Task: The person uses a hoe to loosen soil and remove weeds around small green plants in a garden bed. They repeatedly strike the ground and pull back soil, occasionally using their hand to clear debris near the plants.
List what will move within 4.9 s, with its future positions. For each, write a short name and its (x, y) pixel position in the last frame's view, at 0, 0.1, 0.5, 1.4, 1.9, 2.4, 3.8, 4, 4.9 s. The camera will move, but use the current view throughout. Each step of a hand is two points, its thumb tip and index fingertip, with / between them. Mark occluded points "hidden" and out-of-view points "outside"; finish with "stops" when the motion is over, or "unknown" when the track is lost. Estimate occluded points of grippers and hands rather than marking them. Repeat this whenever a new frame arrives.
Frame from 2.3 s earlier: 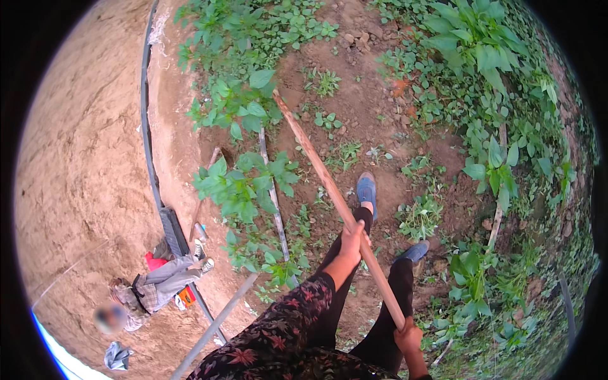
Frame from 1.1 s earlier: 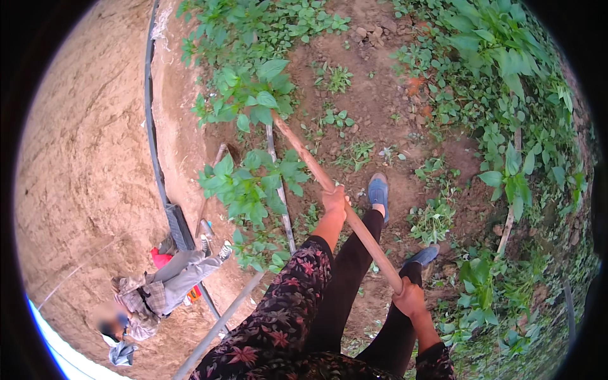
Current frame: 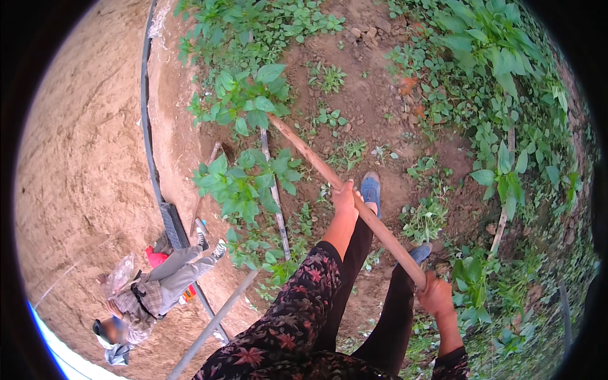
long wooden-handled hoe: (342, 187) (342, 186) (348, 179) (344, 198) (343, 218) (380, 228) (395, 241) (392, 255) (353, 157)
left hand: (351, 179)/(345, 185) (349, 175)/(343, 181) (357, 168)/(351, 175) (355, 191)/(352, 197) (353, 212)/(349, 218) (405, 260)/(396, 259) (403, 272)/(394, 269) (399, 294)/(389, 289) (372, 169)/(365, 173)
right hand: (422, 290)/(428, 279) (426, 283)/(431, 272) (437, 278)/(442, 267) (416, 306)/(425, 297) (416, 321)/(425, 315) (402, 367)/(412, 365) (354, 372)/(364, 370) outside (373, 313)/(385, 313)

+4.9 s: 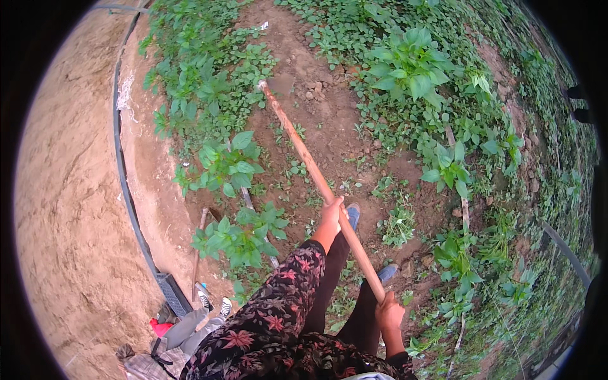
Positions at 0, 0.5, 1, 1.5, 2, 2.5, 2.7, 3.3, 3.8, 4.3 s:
long wooden-handled hoe: (328, 195) (343, 229) (377, 185) (376, 233) (376, 224) (387, 252) (380, 277) (390, 247) (410, 226) (412, 208)
left hand: (343, 199)/(339, 204) (361, 239)/(354, 240) (385, 188)/(376, 186) (380, 248)/(371, 245) (386, 234)/(379, 233) (394, 261)/(386, 258) (389, 296)/(381, 293) (398, 259)/(391, 257) (417, 239)/(409, 234) (417, 212)/(410, 207)
right hand: (379, 305)/(388, 301) (378, 337)/(387, 335) (375, 296)/(381, 293) (368, 343)/(374, 339) (375, 332)/(383, 328) (373, 358)/(379, 355) (368, 379)/(374, 377) (378, 354)/(382, 349) (374, 337)/(380, 334) (376, 310)/(382, 308)

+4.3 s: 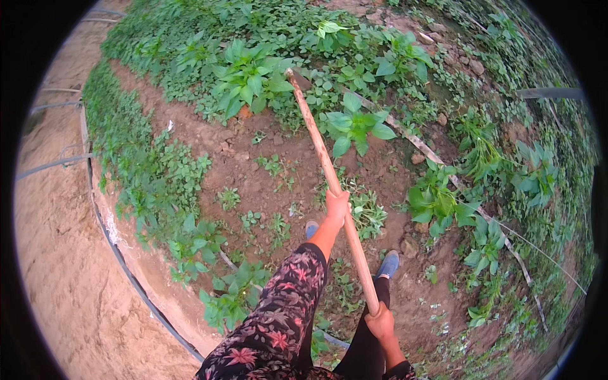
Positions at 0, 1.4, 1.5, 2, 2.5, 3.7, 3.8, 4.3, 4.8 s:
long wooden-handled hoe: (336, 190) (340, 230) (344, 238) (347, 242) (347, 184) (349, 215) (352, 225) (345, 245) (356, 239)
left hand: (348, 189)/(339, 190) (352, 235)/(342, 234) (354, 244)/(344, 243) (364, 253)/(353, 253) (357, 181)/(347, 181) (361, 226)/(351, 223) (362, 238)/(352, 235) (360, 250)/(350, 248) (368, 242)/(358, 239)
right hand: (369, 314)/(376, 308) (366, 356)/(372, 352) (370, 364)/(378, 359) (379, 371)/(387, 364) (380, 315)/(386, 310) (360, 354)/(367, 350) (359, 362)/(366, 357) (365, 375)/(374, 372) (364, 367)/(372, 362)

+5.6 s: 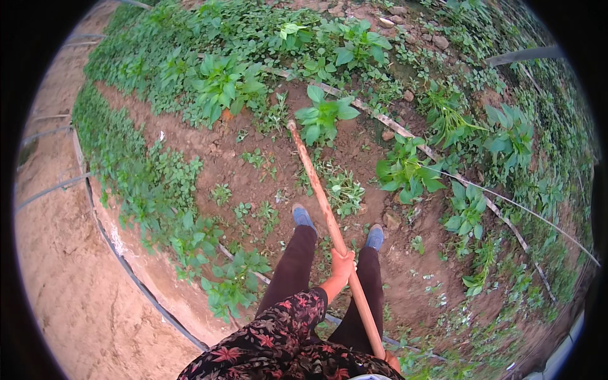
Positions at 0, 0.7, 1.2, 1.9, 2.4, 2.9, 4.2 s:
long wooden-handled hoe: (338, 241) (296, 190) (288, 162) (281, 162) (287, 165) stops
small leafy weed sprig: hidden hidden hidden hidden (312, 114) (306, 105) (287, 135)
left hand: (352, 250)/(343, 249) (309, 202)/(301, 198) (272, 123)/(274, 120) (317, 116)/(316, 119) (314, 127)/(310, 126) (314, 113)/(308, 112) (327, 133)/(323, 138)
right hand: (371, 363)/(382, 357) (308, 274)/(321, 272) (295, 180)/(299, 191) (291, 174)/(302, 174) (291, 176)/(299, 174) (295, 175)/(303, 172) (306, 177)/(314, 171)

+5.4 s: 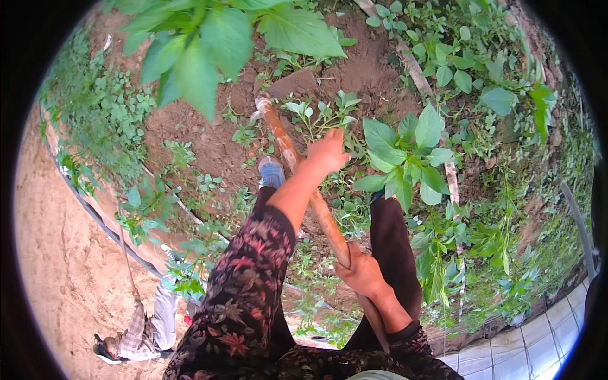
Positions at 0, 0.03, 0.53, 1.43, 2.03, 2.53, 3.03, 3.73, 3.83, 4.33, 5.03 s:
long wooden-handled hoe: (325, 218) (324, 220) (320, 233) (358, 232) (336, 217) (315, 211) (358, 197) (385, 223) (387, 228) (391, 234) (395, 231)
left hand: (343, 151)/(336, 133) (341, 156)/(333, 133) (340, 239)/(330, 233) (376, 210)/(366, 185) (348, 208)/(338, 188) (333, 197)/(319, 170) (386, 146)/(373, 128) (401, 183)/(391, 164) (404, 189)/(395, 170) (409, 211)/(398, 190) (411, 218)/(399, 191)
right hand: (337, 268)/(346, 248) (339, 272)/(350, 253) (345, 342)/(359, 340) (318, 316)/(325, 313) (308, 319)/(319, 318) (302, 323)/(312, 320) (322, 316)/(334, 315) (356, 325)/(365, 324) (359, 327)/(368, 326) (356, 335)/(366, 334) (354, 325)/(361, 324)

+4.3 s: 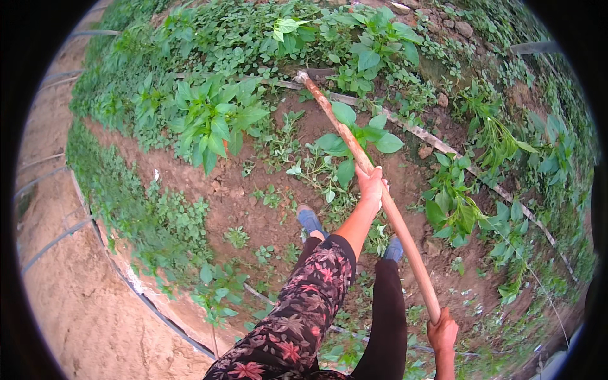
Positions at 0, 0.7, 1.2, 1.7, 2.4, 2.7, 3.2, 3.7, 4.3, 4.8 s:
long wooden-handled hoe: (381, 192) (394, 195) (398, 199) (400, 202) (317, 165) (326, 173) (313, 165) (306, 170) (301, 174) (320, 173)
left hand: (380, 167)/(366, 162) (396, 176)/(374, 165) (403, 183)/(382, 169) (408, 194)/(389, 181) (310, 137)/(290, 132) (326, 152)/(307, 146) (311, 141)/(293, 135) (305, 146)/(282, 141) (296, 152)/(268, 148) (313, 149)/(286, 143)
right hand: (430, 322)/(440, 316) (429, 320)/(437, 316) (421, 320)/(428, 317) (420, 334)/(428, 330) (389, 290)/(399, 285) (396, 306)/(406, 301) (386, 296)/(396, 291) (382, 301)/(392, 297) (383, 287)/(389, 282) (395, 286)/(401, 282)

